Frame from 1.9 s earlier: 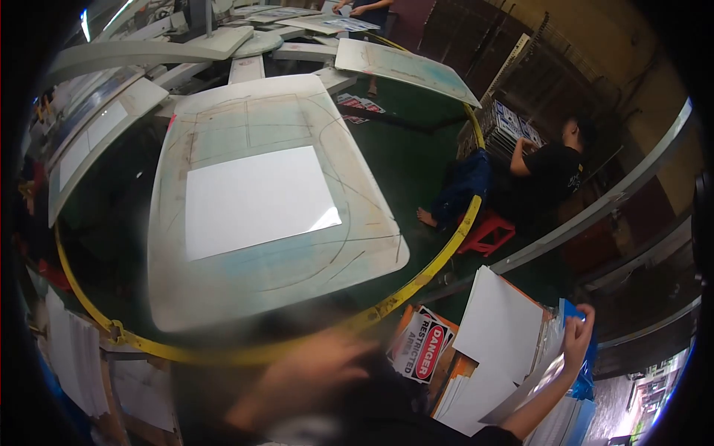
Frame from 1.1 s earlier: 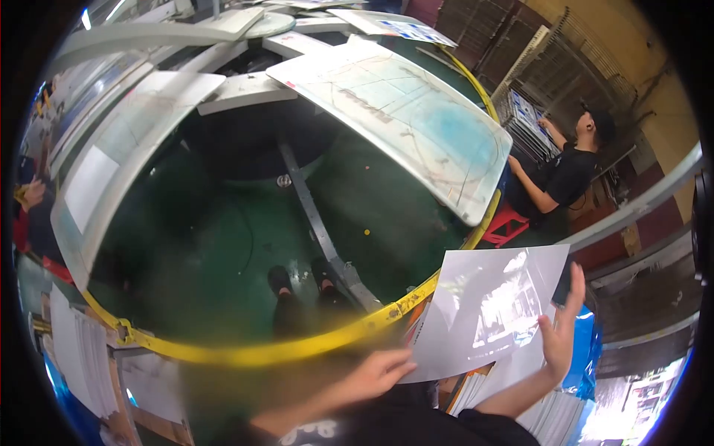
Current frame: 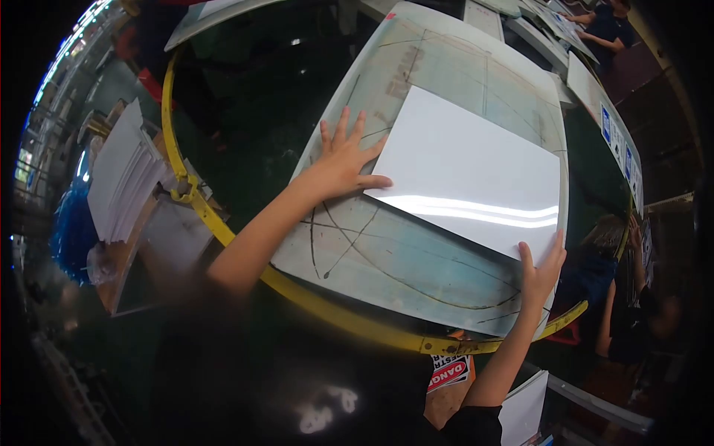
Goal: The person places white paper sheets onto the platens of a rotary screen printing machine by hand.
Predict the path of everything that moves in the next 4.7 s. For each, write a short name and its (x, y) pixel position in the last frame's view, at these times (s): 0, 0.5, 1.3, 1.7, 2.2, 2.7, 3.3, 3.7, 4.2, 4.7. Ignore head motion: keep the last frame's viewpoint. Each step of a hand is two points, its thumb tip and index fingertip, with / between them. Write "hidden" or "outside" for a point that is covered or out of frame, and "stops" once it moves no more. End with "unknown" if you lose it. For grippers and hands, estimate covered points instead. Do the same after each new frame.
left hand: (389, 190)/(383, 142) (384, 204)/(377, 153) (379, 198)/(377, 162) (379, 200)/(374, 162) (405, 270)/(424, 217) (430, 412)/(446, 379) (430, 415)/(444, 380) (421, 417)/(429, 390) (427, 405)/(437, 391) (432, 401)/(446, 396)

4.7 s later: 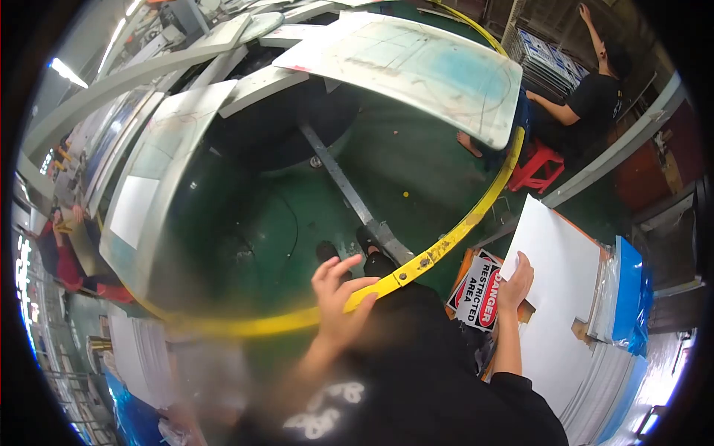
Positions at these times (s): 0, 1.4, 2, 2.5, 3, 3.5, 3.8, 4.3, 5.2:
glossy white paper sheet: (550, 301) (285, 144) (272, 158) (269, 161) (269, 165) (278, 155) stops
glossy white paper sheet: hidden hidden hidden hidden hidden hidden hidden (538, 332) (555, 334)
left hand: (375, 296)/(374, 282) (248, 183)/(236, 170) (259, 208)/(236, 187) (259, 209)/(238, 189) (258, 209)/(238, 190) (257, 209)/(235, 184) (287, 239)/(251, 199) (342, 282)/(325, 253) (380, 310)/(378, 288)
right hand: (511, 276)/(519, 252) (377, 147)/(401, 117) (353, 152)/(378, 121) (353, 154)/(378, 124) (355, 158)/(378, 127) (363, 172)/(366, 148) (483, 225)/(489, 201) (539, 335)/(559, 305) (588, 287)/(594, 297)

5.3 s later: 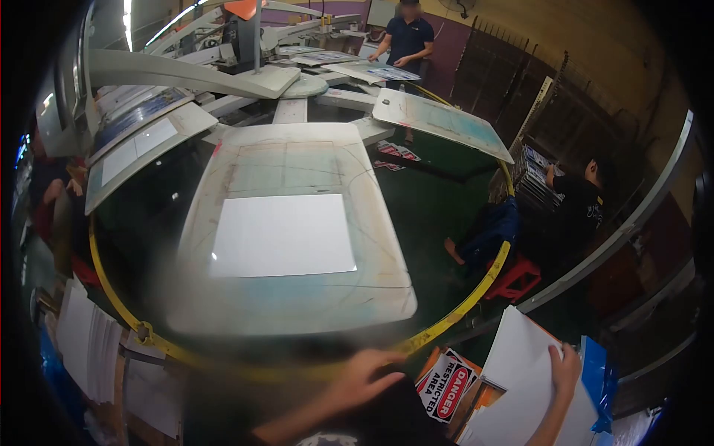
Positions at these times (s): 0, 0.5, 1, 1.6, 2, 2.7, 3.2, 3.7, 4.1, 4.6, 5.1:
glossy white paper sheet: (530, 396) (466, 322) (396, 257) (315, 229) (309, 229) (310, 232) (311, 234) (311, 236) (317, 236) stops
left hand: (398, 381)/(401, 359) (414, 357)/(413, 337) (328, 300)/(319, 281) (268, 260)/(255, 235) (264, 268)/(250, 235) (264, 267)/(250, 236) (262, 268)/(253, 241) (262, 267)/(254, 238) (267, 277)/(260, 245) (253, 331)/(256, 328) (248, 324)/(253, 320)
right hand: (553, 347)/(562, 354) (435, 278)/(445, 245) (476, 295)/(494, 279) (384, 237)/(401, 224) (369, 233)/(392, 217) (368, 239)/(391, 222) (369, 242)/(392, 226) (366, 244)/(370, 228) (405, 293)/(404, 267) (503, 426)/(522, 391) (514, 413)/(532, 392)

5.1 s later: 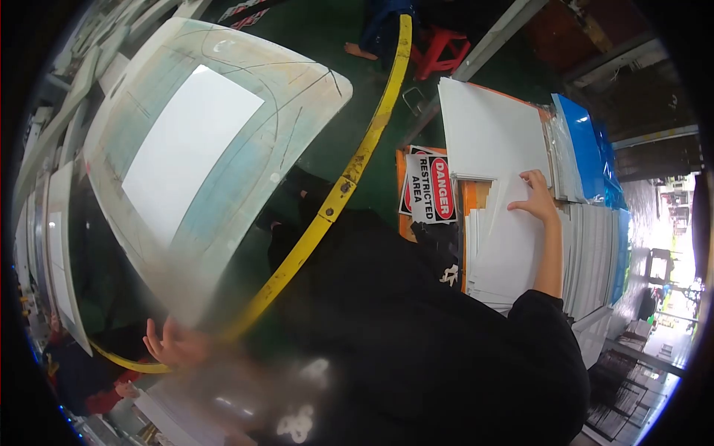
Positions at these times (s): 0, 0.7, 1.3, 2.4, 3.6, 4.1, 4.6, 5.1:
glossy white paper sheet: (508, 243) (459, 174) (305, 144) (157, 172) (159, 175) (159, 173) (159, 171) (167, 159)
left hand: (167, 323)/(165, 317) (393, 277)/(377, 216) (278, 239)/(273, 226) (158, 233)/(132, 221) (164, 227)/(134, 219) (164, 228)/(139, 219) (163, 228)/(137, 218) (196, 244)/(178, 229)
right hand: (513, 207)/(522, 175) (370, 64)/(393, 55) (424, 102)/(444, 74) (222, 115)/(242, 79) (215, 124)/(235, 89) (217, 123)/(236, 88) (224, 125)/(219, 110) (438, 185)/(446, 150)

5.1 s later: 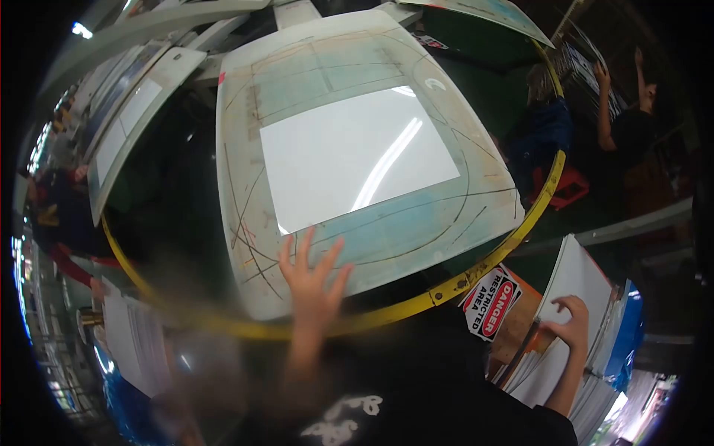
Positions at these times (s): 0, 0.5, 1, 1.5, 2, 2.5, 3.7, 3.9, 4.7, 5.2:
glossy white paper sheet: (541, 377) (541, 377) (543, 389) (593, 379) (589, 338) (507, 220) (306, 161) (305, 163) (304, 167) (312, 162)
left hand: (346, 269)/(340, 244) (413, 327)/(421, 319) (437, 339)/(444, 333) (497, 386)/(512, 349) (496, 367)/(508, 338) (424, 286)/(418, 256) (290, 225)/(261, 175) (290, 227)/(262, 177) (290, 226)/(262, 175) (289, 215)/(277, 165)
right hand: (540, 330)/(557, 306) (543, 373)/(572, 338) (566, 355)/(579, 349) (592, 309)/(604, 304) (527, 327)/(562, 262) (578, 263)/(609, 238) (420, 157)/(452, 133) (419, 158)/(451, 132) (415, 166)/(446, 139) (416, 172)/(419, 156)

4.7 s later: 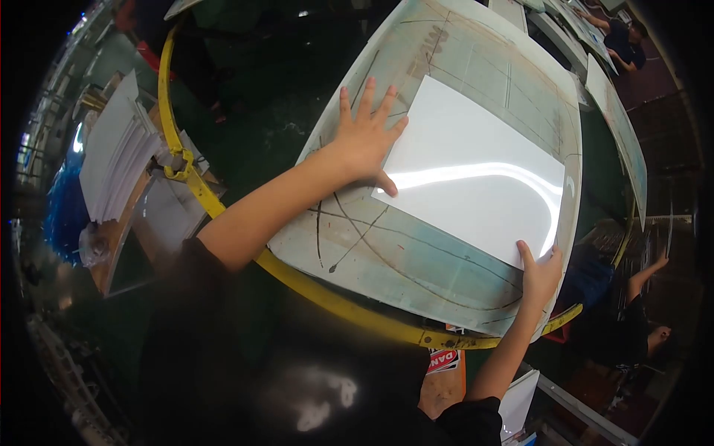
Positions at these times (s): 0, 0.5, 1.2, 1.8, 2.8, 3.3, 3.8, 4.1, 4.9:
glossy white paper sheet: (474, 173) (492, 182) (564, 321) (564, 321) (564, 321) (564, 321) (564, 321) hidden hidden
glossy white paper sheet: hidden hidden outside outside outside (525, 416) (523, 342) (542, 261) (486, 174)
left hand: (387, 193)/(403, 121) (395, 182)/(430, 130) (355, 351)/(389, 331) (390, 400)/(445, 389) outside/(465, 437) (426, 421)/(433, 406) (434, 350)/(443, 333) (449, 240)/(446, 209) (402, 184)/(400, 132)
right hand: (521, 244)/(554, 245) (519, 249)/(528, 238) (446, 440)/(473, 433) (456, 444)/(477, 444) (531, 442)/(550, 421) (488, 429)/(530, 410) (551, 395)/(564, 390) (558, 346)/(571, 335) (532, 239)/(560, 233)

